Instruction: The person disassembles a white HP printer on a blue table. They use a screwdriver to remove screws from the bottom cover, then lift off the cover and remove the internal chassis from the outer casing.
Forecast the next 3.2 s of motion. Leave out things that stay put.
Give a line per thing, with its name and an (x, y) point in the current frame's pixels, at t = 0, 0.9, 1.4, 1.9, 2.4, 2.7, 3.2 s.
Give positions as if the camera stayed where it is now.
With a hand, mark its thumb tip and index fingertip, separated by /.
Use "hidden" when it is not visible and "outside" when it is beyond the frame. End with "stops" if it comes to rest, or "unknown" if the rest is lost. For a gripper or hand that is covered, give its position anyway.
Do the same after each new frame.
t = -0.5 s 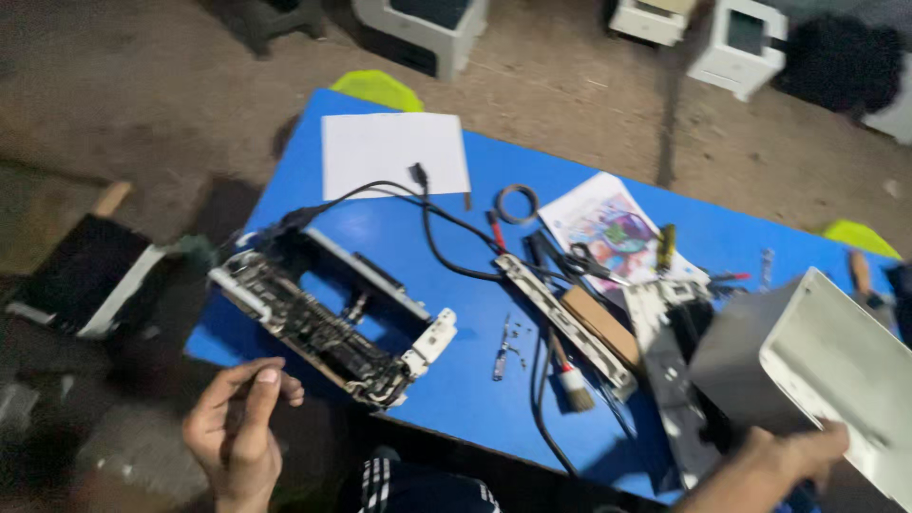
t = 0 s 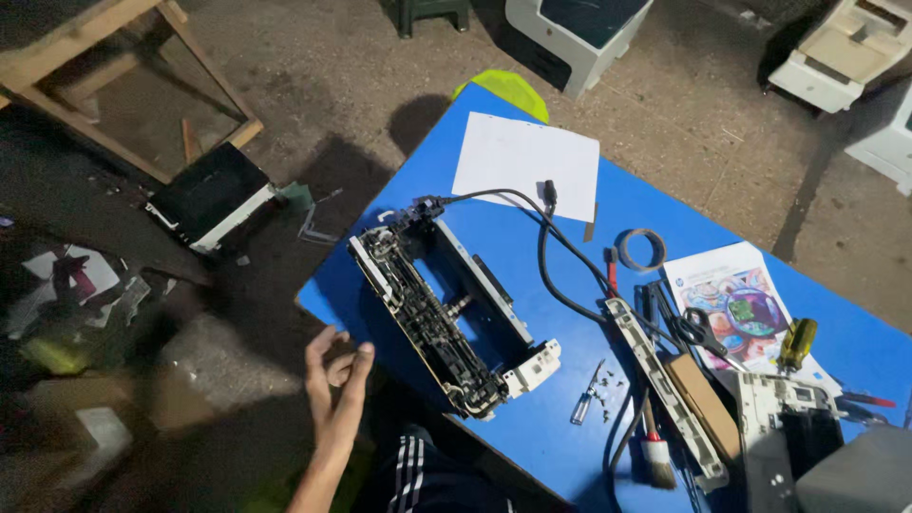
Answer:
black and metal printer chassis: (449, 313) (435, 294) (428, 296) (439, 293) (432, 276) (422, 262) (450, 284)
left hand: (369, 351)/(338, 331) (419, 273)/(421, 237) (475, 260)/(485, 255) (504, 267)/(516, 265) (500, 232)/(484, 230) (435, 317)/(448, 245) (455, 325)/(445, 257)
right hand: (824, 447)/(882, 467) (482, 319)/(501, 292) (429, 326)/(451, 345) (443, 299)/(455, 308) (446, 296)/(451, 310) (561, 371)/(579, 371) (647, 341)/(679, 321)

